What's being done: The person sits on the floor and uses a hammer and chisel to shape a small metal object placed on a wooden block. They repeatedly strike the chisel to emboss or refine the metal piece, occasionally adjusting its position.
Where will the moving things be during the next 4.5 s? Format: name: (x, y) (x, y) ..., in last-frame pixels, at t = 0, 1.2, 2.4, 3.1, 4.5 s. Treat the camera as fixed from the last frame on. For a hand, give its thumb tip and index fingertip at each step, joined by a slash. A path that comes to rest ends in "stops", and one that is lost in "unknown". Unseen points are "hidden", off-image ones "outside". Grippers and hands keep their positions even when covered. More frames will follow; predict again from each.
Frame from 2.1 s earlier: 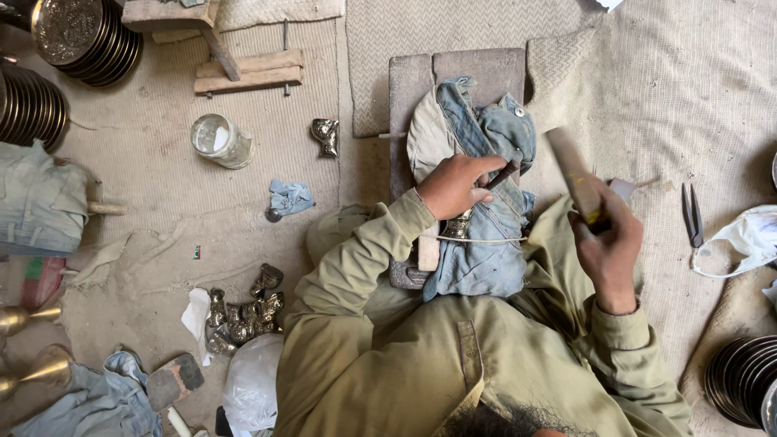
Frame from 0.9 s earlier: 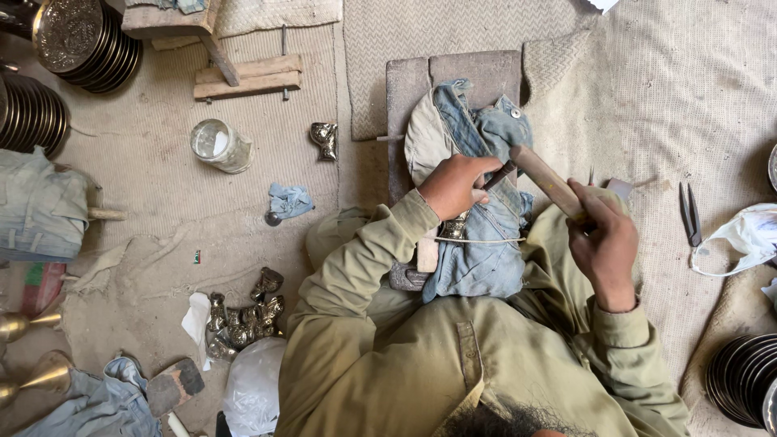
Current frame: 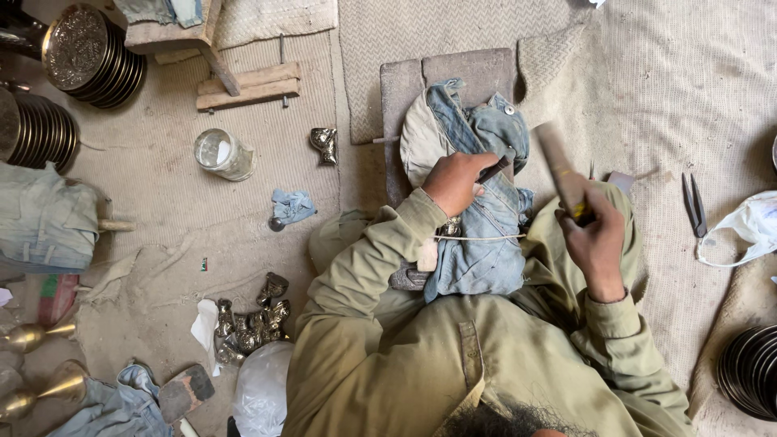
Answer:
wooden mallet stick with yellow marking: (563, 176) (494, 183) (569, 173) (590, 151) (553, 162)
dark metal chisel: (492, 171) (472, 179) (490, 181) (496, 177) (499, 177)
left hand: (486, 191)/(495, 166) (463, 183)/(470, 173) (490, 202)/(494, 164) stops
right hand: (557, 216)/(569, 181) (471, 230)/(480, 207) (562, 214)/(580, 177) (585, 192)/(596, 155) (587, 189)/(580, 155)

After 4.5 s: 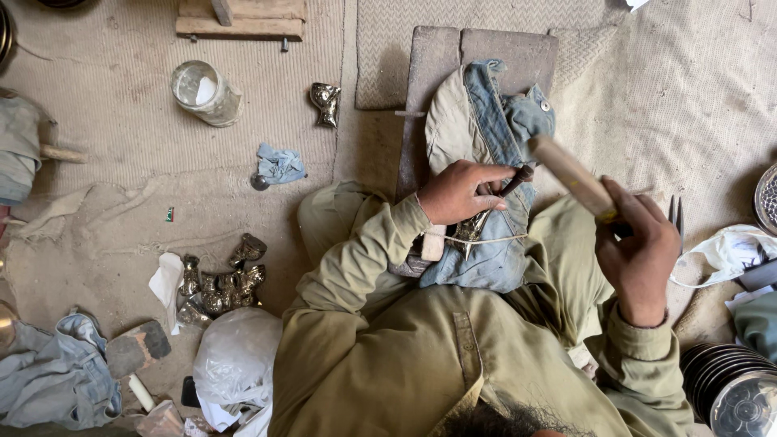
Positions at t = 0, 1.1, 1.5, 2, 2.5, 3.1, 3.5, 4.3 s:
wooden mallet stick with yellow marking: (577, 182) (606, 164) (608, 162) (565, 181) (590, 164) (588, 162) (574, 171) (565, 177)

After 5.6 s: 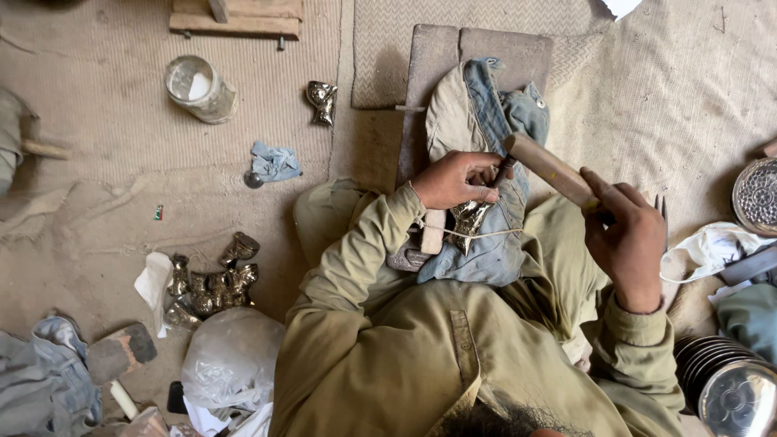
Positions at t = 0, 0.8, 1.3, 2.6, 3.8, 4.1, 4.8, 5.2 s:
wooden mallet stick with yellow marking: (555, 174) (590, 220) (565, 206) (585, 198) (591, 187) (586, 182) (559, 195) (564, 193)
dark metal chisel: (503, 172) (481, 145) (453, 107) (516, 180) stops
left hand: (498, 201)/(511, 168) (484, 170)/(487, 146) (464, 137)/(467, 112) (504, 204)/(528, 166) (503, 199)/(527, 160) (508, 197)/(532, 159) (505, 201)/(527, 165) (506, 201)/(527, 164)
right hand: (591, 206)/(593, 169) (565, 245)/(581, 234) (536, 250)/(545, 237) (576, 251)/(592, 226) (584, 235)/(598, 216) (572, 240)/(584, 221) (568, 243)/(585, 224) (566, 243)/(584, 222)

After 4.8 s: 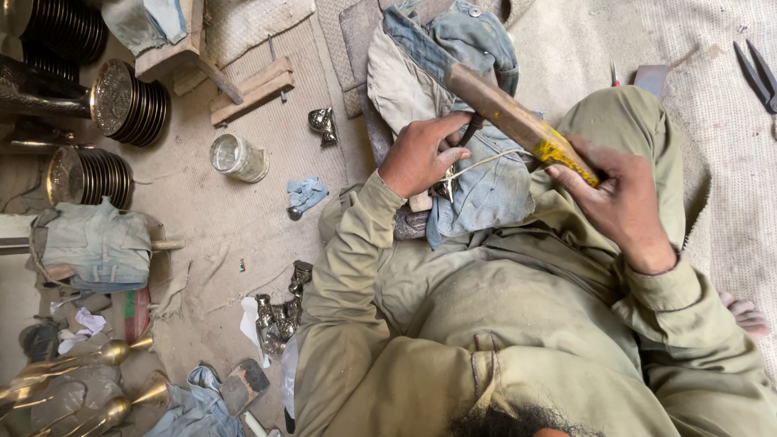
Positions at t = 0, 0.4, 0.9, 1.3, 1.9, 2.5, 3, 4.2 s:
wooden mallet stick with yellow marking: (520, 124) (527, 119) (578, 134) (542, 114) (534, 119) (561, 110) (555, 104) (530, 119)
dark metal chisel: (469, 132) (469, 130) (437, 118) (473, 131) (473, 129) stops
left hand: (469, 155)/(470, 113) (468, 155)/(468, 112) (448, 138)/(444, 107) (470, 156)/(477, 112) stops
right hand: (558, 167)/(572, 139) (559, 168)/(573, 138) (559, 186)/(570, 161) (539, 166)/(557, 152) (550, 166)/(558, 152) (547, 158)/(556, 143) (544, 165)/(549, 151) (542, 154)/(551, 137)

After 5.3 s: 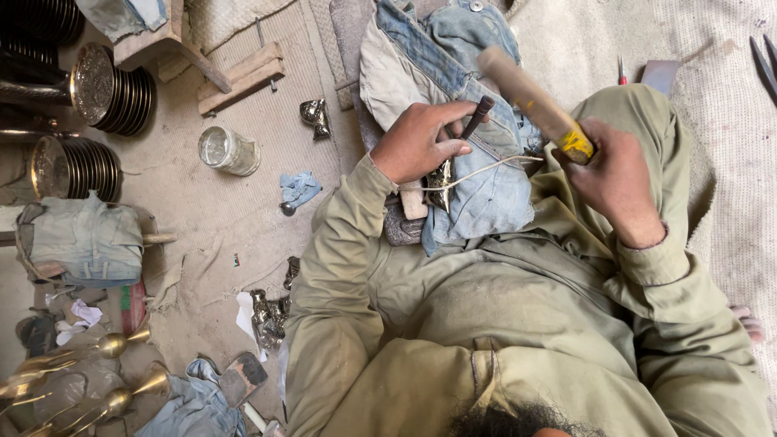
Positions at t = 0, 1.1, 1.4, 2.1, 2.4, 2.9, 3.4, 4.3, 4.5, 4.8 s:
wooden mallet stick with yellow marking: (538, 107) (550, 95) (551, 99) (557, 97) (543, 103) (554, 110) (685, 107) outside outside outside
dark metal chisel: (475, 120) (480, 119) (473, 123) (479, 117) (480, 115) (487, 119) (335, 132) (373, 122) (370, 121) (365, 126)
left hand: (470, 152)/(481, 106) (473, 151)/(487, 105) (473, 150)/(483, 104) (478, 150)/(479, 101) (478, 146)/(484, 96) (482, 148)/(493, 99) (326, 134)/(317, 124) (387, 127)/(376, 117) (385, 126)/(375, 116) (379, 126)/(370, 117)
right hand: (554, 154)/(566, 138) (552, 146)/(563, 130) (558, 157)/(569, 134) (566, 149)/(575, 126) (575, 140)/(585, 128) (589, 146)/(599, 141) (648, 165)/(677, 160) (687, 145)/(706, 129) (575, 133)/(580, 110) (476, 125)/(468, 101)

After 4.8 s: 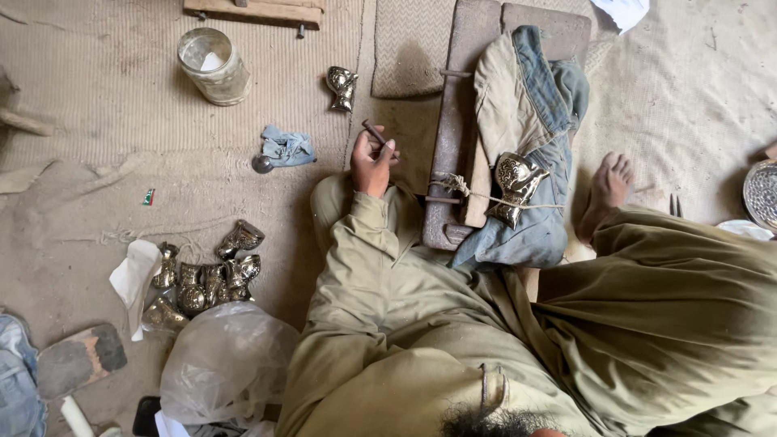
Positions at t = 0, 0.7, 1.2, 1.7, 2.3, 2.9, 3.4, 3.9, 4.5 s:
wooden mallet stick with yellow marking: (685, 139) (548, 141) (578, 115) (582, 103) (583, 127) (581, 129) (595, 104) (583, 127) (605, 101)
dark metal chisel: (375, 135) (491, 165) (506, 159) (507, 155) (512, 153) (513, 156) (514, 153) (512, 157) (525, 150)
left hand: (392, 142)/(383, 129) (510, 181)/(497, 168) (520, 180)/(505, 162) (523, 176)/(506, 158) (526, 173)/(516, 145) (527, 175)/(520, 143) (526, 178)/(522, 145) (525, 177)/(517, 154) (532, 175)/(524, 136)
right hand: (550, 177)/(554, 158) (581, 163)/(576, 139) (604, 131)/(610, 115) (612, 118)/(615, 119) (619, 132)/(621, 129) (628, 139)/(625, 132) (612, 130)/(617, 124) (629, 131)/(631, 129) (619, 135)/(630, 111)

